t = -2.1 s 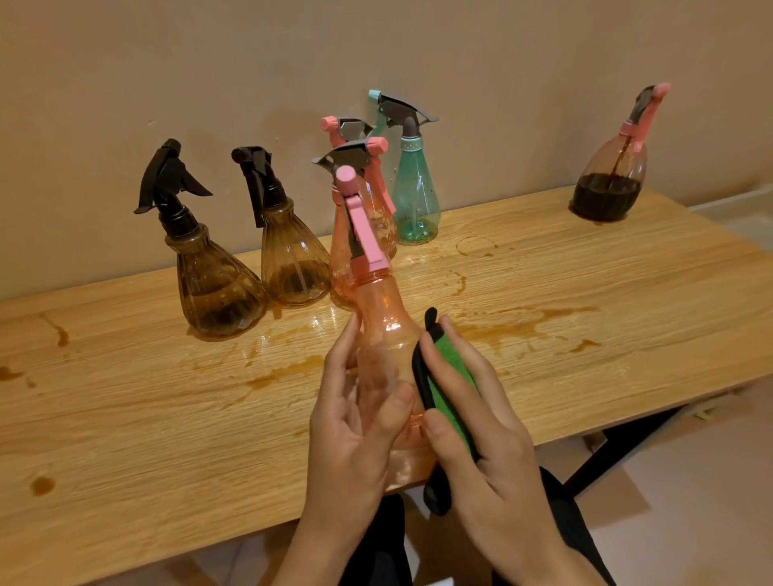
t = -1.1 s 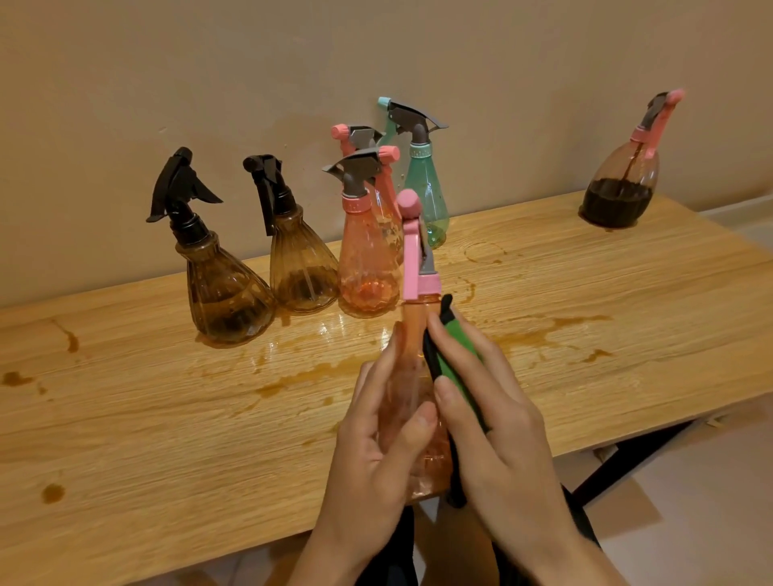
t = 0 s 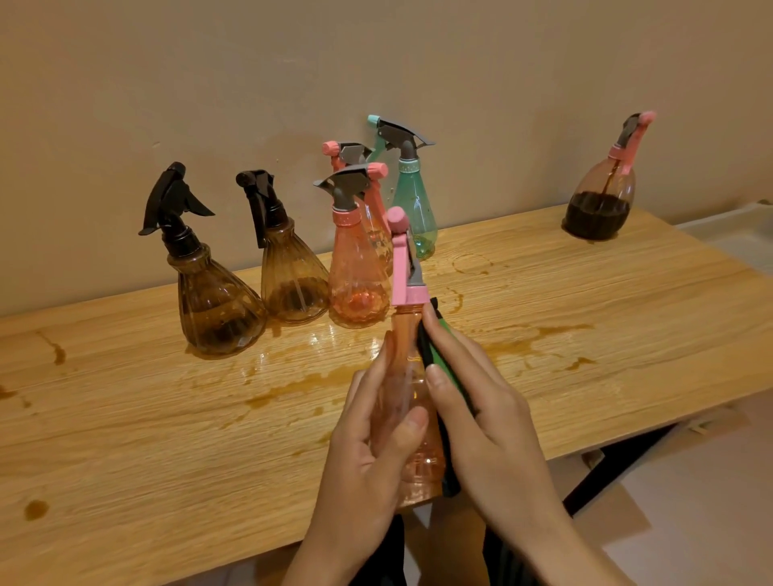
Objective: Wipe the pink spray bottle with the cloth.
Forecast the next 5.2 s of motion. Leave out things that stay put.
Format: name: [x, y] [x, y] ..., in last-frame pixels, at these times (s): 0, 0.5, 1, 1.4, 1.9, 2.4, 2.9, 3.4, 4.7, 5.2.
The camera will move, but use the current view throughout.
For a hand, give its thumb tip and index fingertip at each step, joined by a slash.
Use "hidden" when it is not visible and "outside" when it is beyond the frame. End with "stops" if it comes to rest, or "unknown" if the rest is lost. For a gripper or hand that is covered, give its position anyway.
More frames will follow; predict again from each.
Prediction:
pink spray bottle with pink trigger: [407, 360] [406, 362] [403, 359] [386, 356] [392, 358] [392, 358] [392, 359] [389, 359] [377, 362] [382, 363]
green cloth with black edging: [443, 372] [437, 377] [446, 386] [433, 416] [443, 407] [441, 407] [438, 413] [435, 412] [430, 410] [435, 417]
left hand: [436, 416]/[415, 338] [431, 413]/[404, 336] [429, 409]/[399, 332] [415, 408]/[387, 335] [416, 411]/[387, 334] [413, 410]/[385, 334] [416, 409]/[388, 333] [410, 412]/[387, 336] [409, 407]/[366, 330] [410, 401]/[376, 332]
right hand: [430, 368]/[424, 306] [428, 378]/[419, 318] [423, 383]/[415, 331] [417, 426]/[407, 360] [426, 405]/[418, 342] [421, 404]/[420, 339] [426, 415]/[414, 350] [420, 419]/[410, 350] [416, 420]/[401, 353] [406, 430]/[407, 349]

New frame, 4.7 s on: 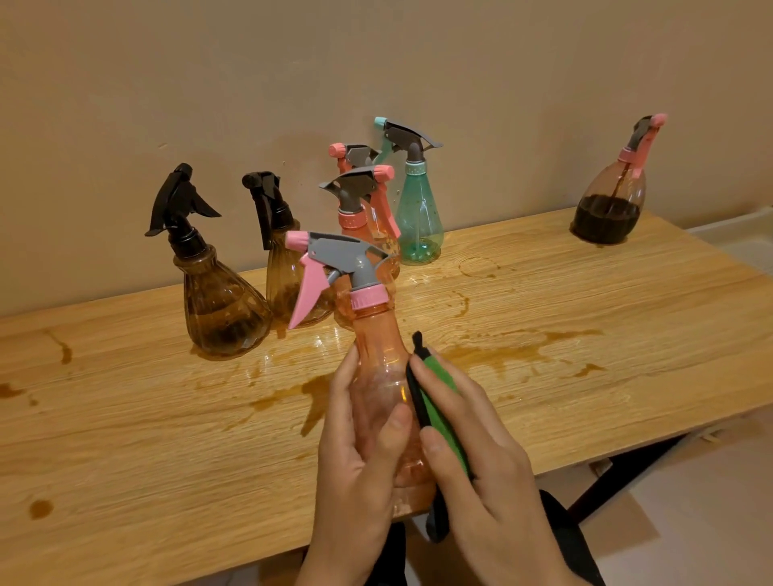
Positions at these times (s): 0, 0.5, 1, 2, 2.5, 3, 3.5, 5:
pink spray bottle with pink trigger: [383, 366] [388, 368] [384, 364] [411, 369] [409, 372] [390, 368] [374, 366] [389, 366]
green cloth with black edging: [436, 417] [442, 424] [430, 413] [456, 383] [455, 402] [442, 427] [436, 432] [439, 420]
left hand: [415, 413]/[372, 334] [415, 407]/[382, 336] [417, 411]/[386, 335] [444, 429]/[406, 345] [431, 429]/[403, 343] [412, 415]/[382, 339] [393, 403]/[361, 334] [417, 410]/[379, 334]
right hand: [422, 426]/[407, 358] [412, 436]/[413, 354] [417, 431]/[393, 365] [437, 372]/[428, 314] [443, 403]/[435, 339] [428, 430]/[411, 371] [424, 451]/[396, 393] [421, 431]/[420, 357]

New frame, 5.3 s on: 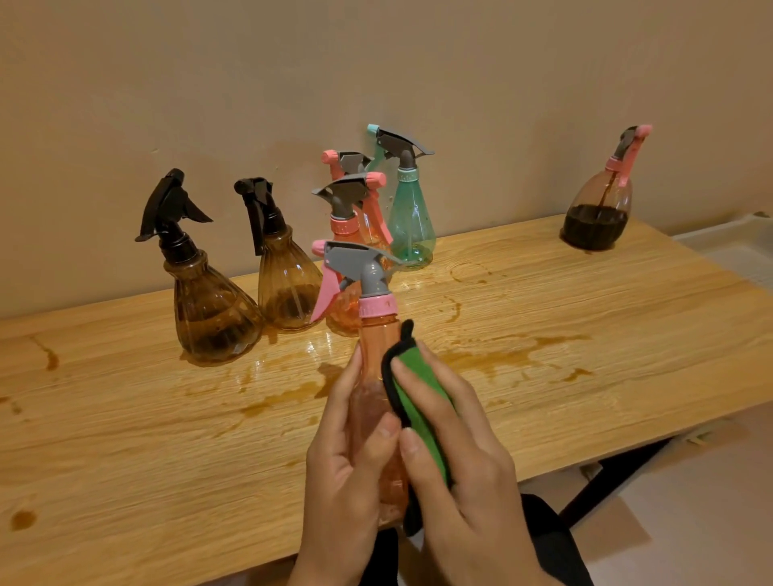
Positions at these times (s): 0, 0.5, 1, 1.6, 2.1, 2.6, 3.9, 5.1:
pink spray bottle with pink trigger: [374, 375] [383, 375] [396, 378] [390, 376] [409, 379] [394, 379] [389, 376] [375, 372]
green cloth with black edging: [420, 417] [429, 407] [441, 401] [426, 397] [447, 385] [441, 412] [439, 427] [415, 428]
left hand: [406, 422]/[375, 343] [411, 423]/[382, 342] [418, 434]/[389, 350] [413, 419]/[384, 339] [424, 437]/[399, 351] [431, 434]/[393, 347] [411, 417]/[382, 359] [390, 415]/[368, 346]
right hand: [406, 425]/[394, 354] [416, 416]/[400, 346] [425, 398]/[416, 332] [417, 404]/[407, 332] [440, 380]/[439, 309] [437, 428]/[399, 376] [406, 444]/[417, 349] [409, 435]/[390, 367]

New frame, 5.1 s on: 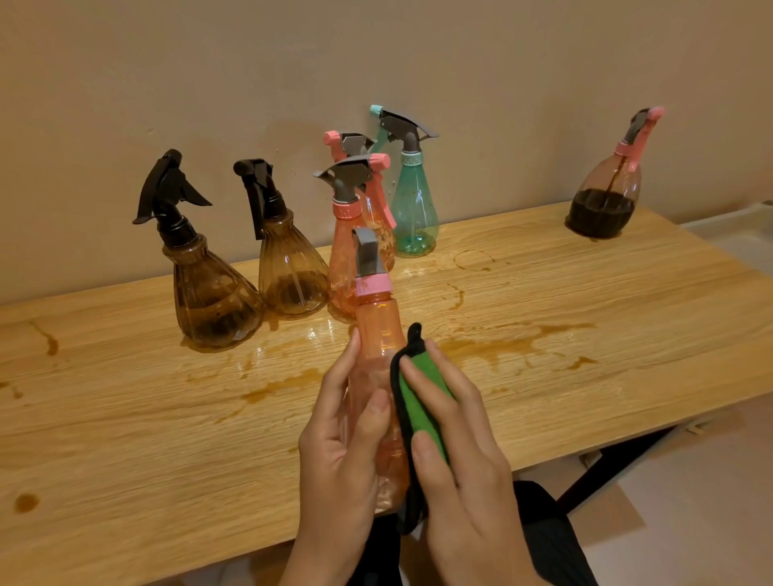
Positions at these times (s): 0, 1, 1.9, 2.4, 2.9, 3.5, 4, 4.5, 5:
pink spray bottle with pink trigger: [378, 358] [378, 359] [368, 358] [371, 355] [392, 357] [389, 359] [399, 359] [374, 353] [388, 357]
green cloth with black edging: [419, 413] [428, 422] [419, 410] [418, 401] [431, 393] [438, 414] [448, 424] [430, 414] [438, 399]
left hand: [393, 401]/[371, 332] [393, 394]/[365, 327] [386, 402]/[370, 331] [407, 395]/[371, 327] [412, 408]/[397, 335] [414, 405]/[390, 335] [423, 434]/[395, 341] [392, 402]/[361, 325] [428, 419]/[387, 341]
right hand: [413, 420]/[394, 352] [399, 446]/[393, 368] [401, 430]/[382, 366] [400, 428]/[382, 356] [401, 397]/[402, 315] [418, 441]/[402, 365] [436, 445]/[431, 368] [416, 435]/[401, 367] [425, 403]/[418, 338]

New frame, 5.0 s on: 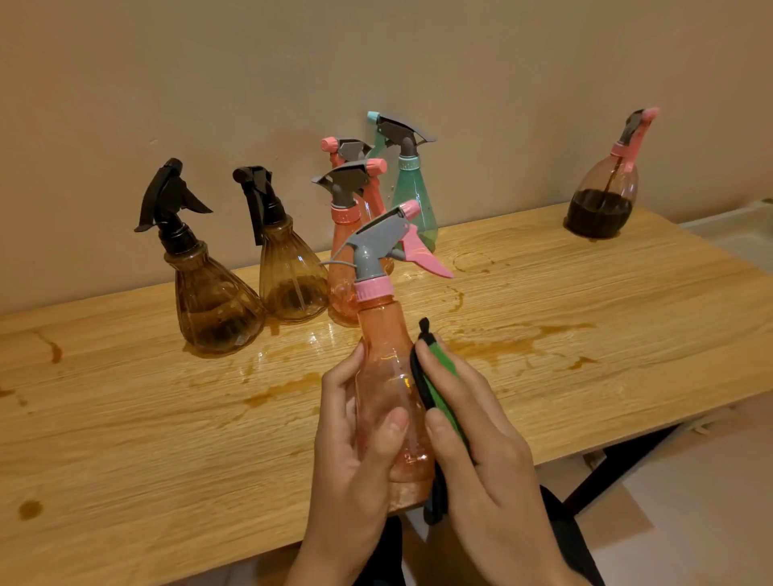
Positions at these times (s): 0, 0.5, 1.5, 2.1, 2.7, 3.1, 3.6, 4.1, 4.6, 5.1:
pink spray bottle with pink trigger: [388, 360] [399, 360] [402, 367] [379, 363] [364, 361] [400, 366] [393, 365] [378, 357] [364, 357] [364, 359]
green cloth with black edging: [437, 401] [450, 426] [444, 415] [431, 420] [420, 425] [436, 374] [434, 388] [436, 411] [425, 412] [415, 405]
left hand: [428, 421]/[386, 344] [437, 410]/[387, 335] [442, 427]/[392, 343] [423, 424]/[370, 340] [394, 411]/[354, 334] [436, 429]/[395, 341] [425, 418]/[386, 339] [427, 416]/[368, 329] [404, 410]/[355, 337] [408, 403]/[365, 337]
right hand: [425, 406]/[417, 341] [436, 441]/[426, 373] [438, 441]/[413, 374] [418, 446]/[402, 373] [406, 448]/[381, 381] [424, 378]/[419, 305] [424, 397]/[409, 332] [430, 424]/[411, 356] [415, 426]/[400, 359] [403, 424]/[380, 363]

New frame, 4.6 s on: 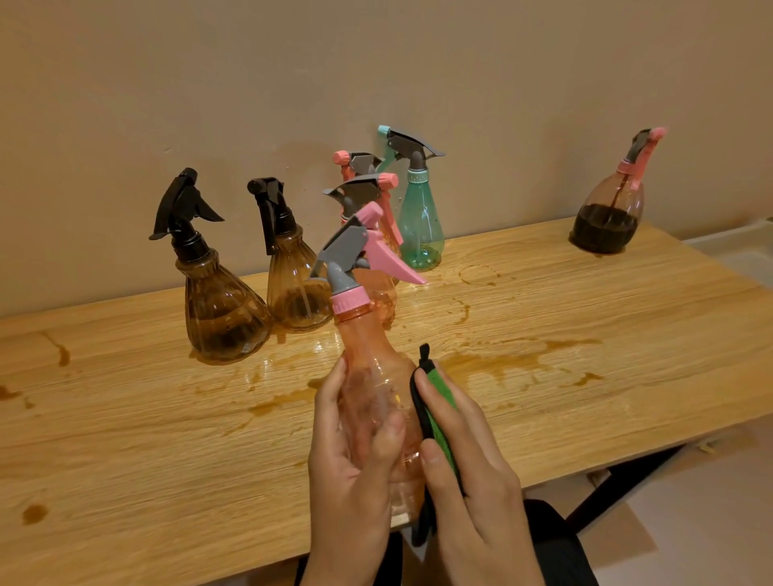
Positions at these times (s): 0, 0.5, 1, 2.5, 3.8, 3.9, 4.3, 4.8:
pink spray bottle with pink trigger: [372, 369] [373, 371] [379, 371] [411, 373] [410, 370] [399, 368] [383, 365] [380, 374]
green cloth with black edging: [432, 425] [423, 418] [428, 424] [454, 392] [454, 389] [439, 397] [426, 398] [435, 426]
left hand: [412, 423]/[363, 348] [417, 416]/[373, 349] [408, 423]/[382, 351] [432, 433]/[404, 360] [425, 423]/[397, 349] [412, 413]/[391, 346] [399, 410]/[380, 345] [382, 406]/[371, 348]
right hand: [423, 439]/[409, 371] [411, 437]/[389, 375] [418, 441]/[397, 376] [438, 390]/[429, 334] [436, 387]/[436, 323] [422, 396]/[418, 330] [415, 399]/[408, 332] [424, 429]/[416, 358]

